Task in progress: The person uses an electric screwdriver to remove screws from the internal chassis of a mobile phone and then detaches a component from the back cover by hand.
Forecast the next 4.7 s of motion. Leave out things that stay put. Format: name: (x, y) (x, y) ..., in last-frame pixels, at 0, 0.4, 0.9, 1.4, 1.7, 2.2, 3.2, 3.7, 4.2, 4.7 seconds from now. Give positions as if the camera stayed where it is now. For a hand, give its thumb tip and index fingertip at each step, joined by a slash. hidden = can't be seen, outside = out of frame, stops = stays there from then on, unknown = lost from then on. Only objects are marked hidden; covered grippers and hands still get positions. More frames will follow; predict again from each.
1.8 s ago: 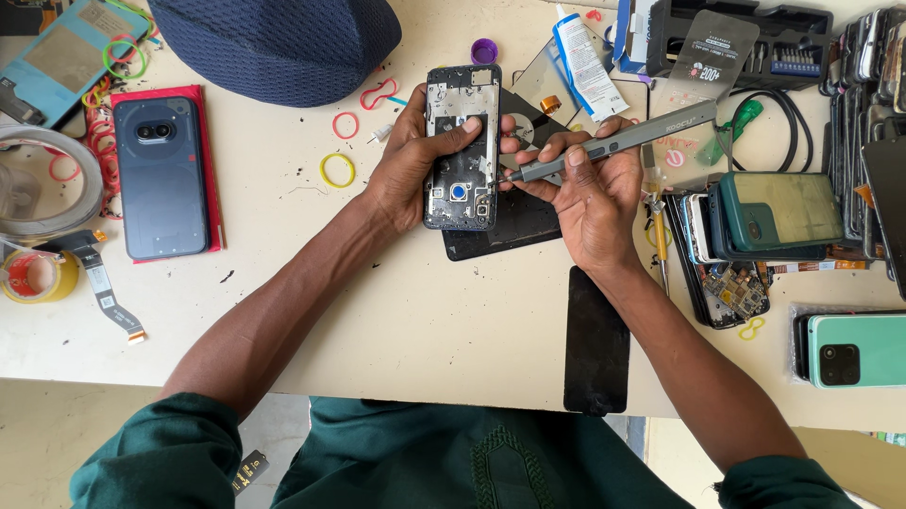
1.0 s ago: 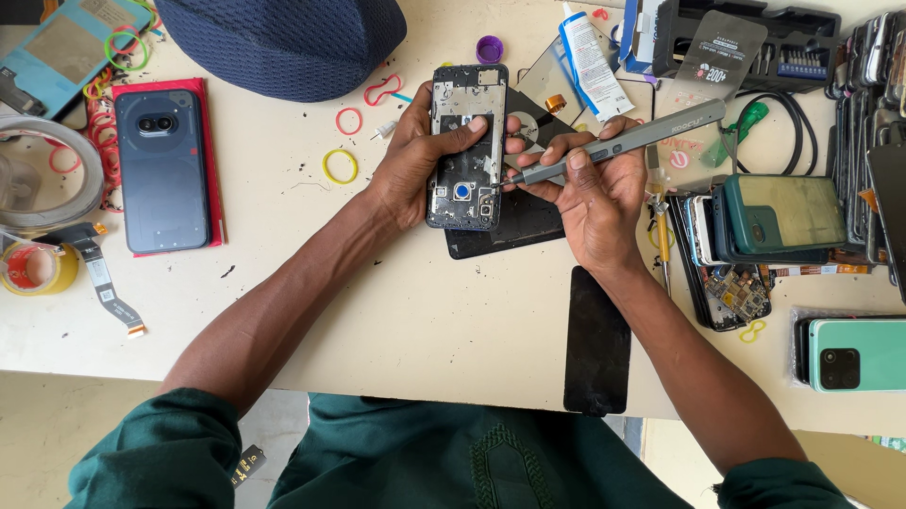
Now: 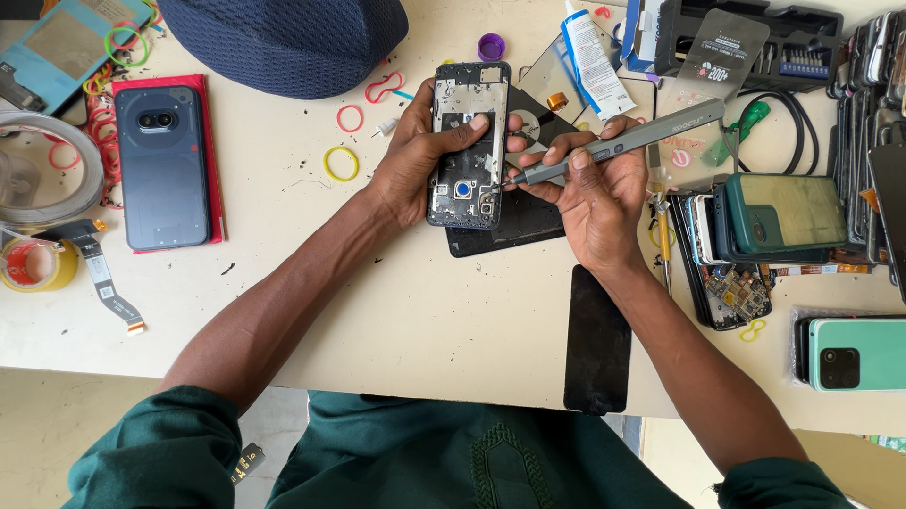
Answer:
opened phone chassis: (467, 146) (466, 144) (468, 144) (467, 143) (468, 141) (469, 144) (459, 130) (456, 103) (496, 140) (447, 257)
grey electric screwdriver: (620, 141) (618, 142) (616, 142) (615, 142) (620, 139) (625, 136) (612, 133) (615, 133) (623, 123) (586, 134)
left hand: (484, 123)/(469, 81) (480, 121)/(468, 80) (483, 120)/(470, 78) (482, 119)/(469, 80) (482, 118)/(471, 81) (485, 124)/(473, 79) (425, 74)/(461, 39) (366, 70)/(454, 38) (401, 72)/(513, 85) (495, 226)/(548, 139)
right hand: (577, 154)/(596, 133) (578, 155)/(596, 134) (577, 154)/(595, 134) (575, 158)/(591, 135) (579, 153)/(597, 130) (577, 145)/(602, 126) (586, 142)/(593, 118) (612, 140)/(607, 109) (622, 125)/(615, 93) (562, 168)/(557, 115)

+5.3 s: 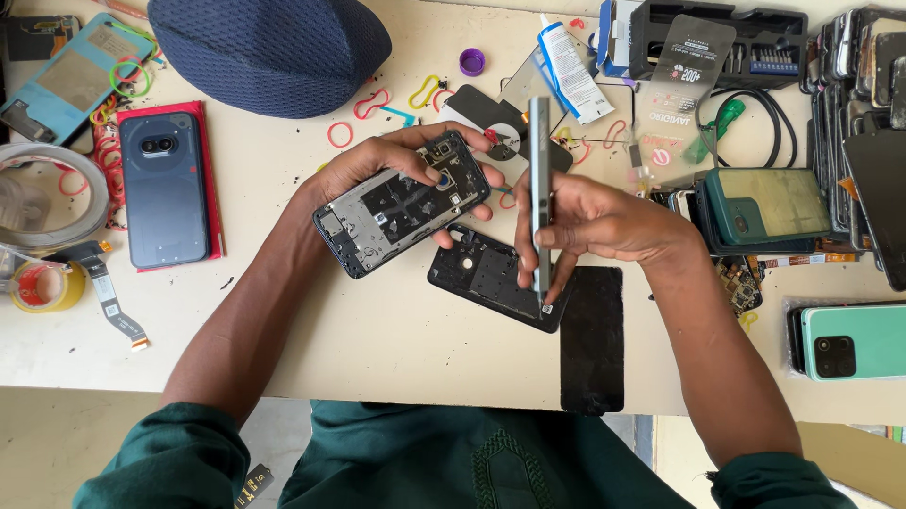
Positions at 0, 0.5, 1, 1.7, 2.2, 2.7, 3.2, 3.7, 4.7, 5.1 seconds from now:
opened phone chassis: (402, 205) (397, 216) (397, 220) (394, 221) (400, 215) (421, 226) (426, 230) stops
grey electric screwdriver: (541, 198) (553, 147) (507, 167) (528, 146) (540, 126) (594, 124) (593, 125) (592, 125) stops
black phone back cover: (497, 279) (484, 256) (490, 247) stops
left hand: (428, 181)/(490, 140) (441, 173)/(479, 159) (450, 186)/(483, 167) (450, 184)/(479, 170) (444, 176)/(481, 169) (467, 202)/(500, 185) (475, 209)/(513, 206) (471, 211)/(513, 194) (478, 211)/(505, 199) (477, 211)/(505, 195)
right hand: (540, 234)/(521, 211) (536, 186)/(525, 154) (502, 213)/(505, 166) (525, 196)/(527, 146) (549, 153)/(523, 119) (572, 128)/(580, 111) (566, 132)/(574, 118) (556, 134)/(571, 118) (555, 135)/(570, 124) (553, 136)/(568, 125)

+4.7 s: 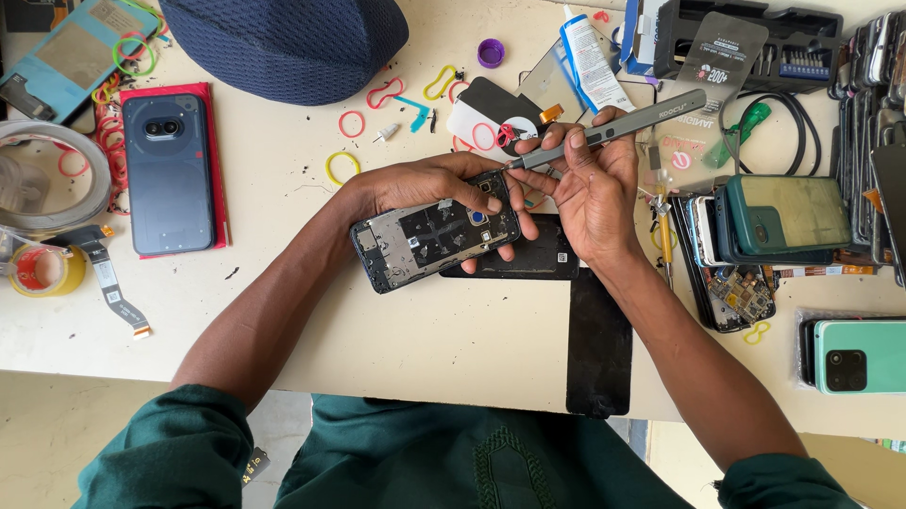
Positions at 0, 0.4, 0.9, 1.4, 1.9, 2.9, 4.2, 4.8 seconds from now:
left hand: (493, 211)/(520, 199) (492, 211)/(519, 195) (497, 211)/(530, 199) (496, 206)/(516, 189) (496, 207)/(518, 191) (492, 203)/(513, 183) (500, 206)/(526, 200) (498, 169)/(512, 162)
right hand: (575, 136)/(590, 124) (573, 136)/(588, 125) (568, 140)/(588, 121) (567, 144)/(588, 124) (562, 146)/(585, 126) (570, 141)/(590, 122) (573, 138)/(593, 119) (599, 131)/(601, 119)

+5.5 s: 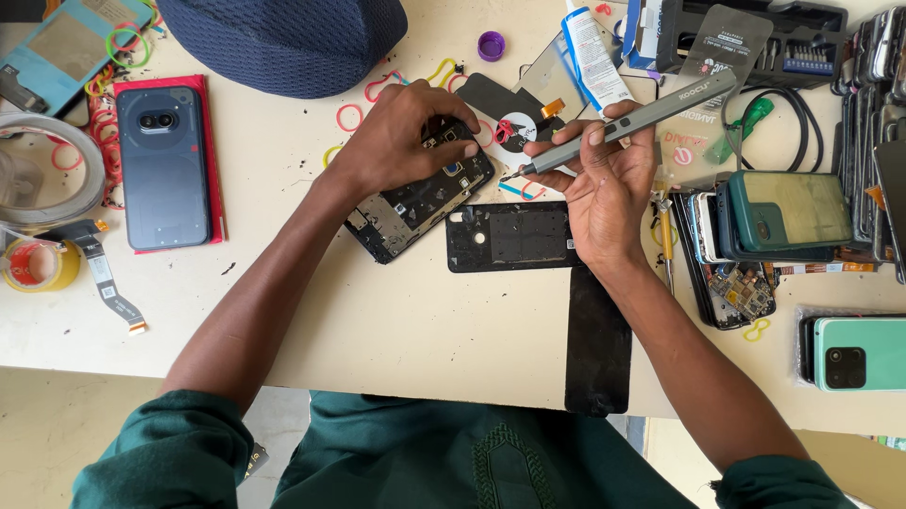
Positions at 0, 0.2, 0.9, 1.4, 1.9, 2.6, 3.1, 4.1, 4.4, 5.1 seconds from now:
grey electric screwdriver: (627, 123) (632, 120) (643, 136) (618, 181) (638, 142) (631, 137) (609, 135) (637, 118) (630, 119) (617, 129)
black and white card: (510, 123) (510, 123) (510, 123) (510, 123) (510, 123) (510, 123) (510, 123) (510, 123) (510, 123) (528, 156)
left hand: (469, 153)/(468, 136) (480, 158)/(477, 136) (499, 163)/(507, 152) (474, 154)/(490, 157) (497, 165)/(500, 162) (510, 185)/(504, 183) (514, 177)/(497, 182) (489, 131)/(493, 137) (458, 99)/(439, 110) (479, 226)/(454, 115)
right hand: (592, 134)/(600, 114) (588, 134)/(600, 112) (579, 142)/(613, 118) (544, 173)/(580, 160) (573, 149)/(593, 127) (581, 148)/(580, 135) (579, 149)/(576, 132) (606, 132)/(595, 118) (591, 132)/(581, 120) (560, 147)/(585, 119)

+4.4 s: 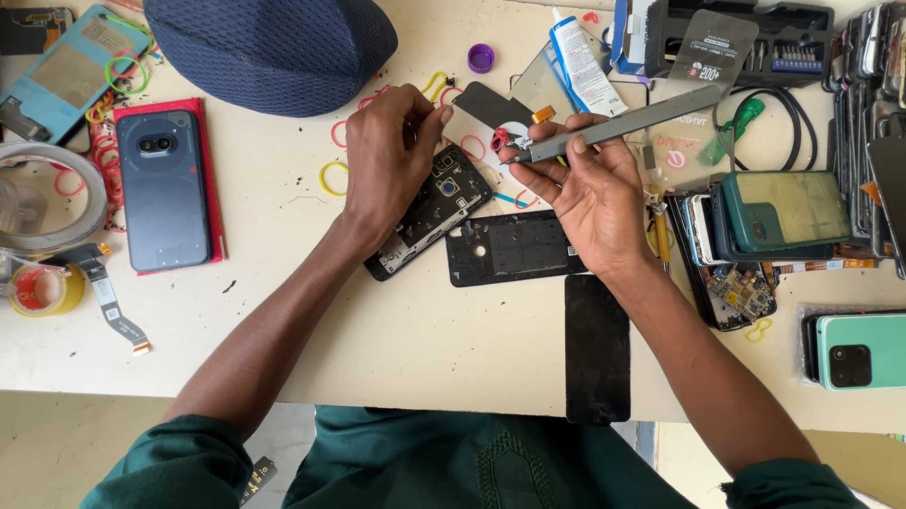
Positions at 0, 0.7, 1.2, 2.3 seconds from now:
opened phone chassis: (416, 212) (424, 211) (416, 197) (458, 220)
black and white card: (505, 133) (519, 163) stops
left hand: (447, 110)/(429, 121) (474, 234)/(444, 125) (465, 193)/(431, 150) (499, 176)/(514, 153)
right hand: (579, 138)/(569, 126) (550, 153)/(574, 124) (567, 146)/(591, 121) (594, 135)/(616, 112)

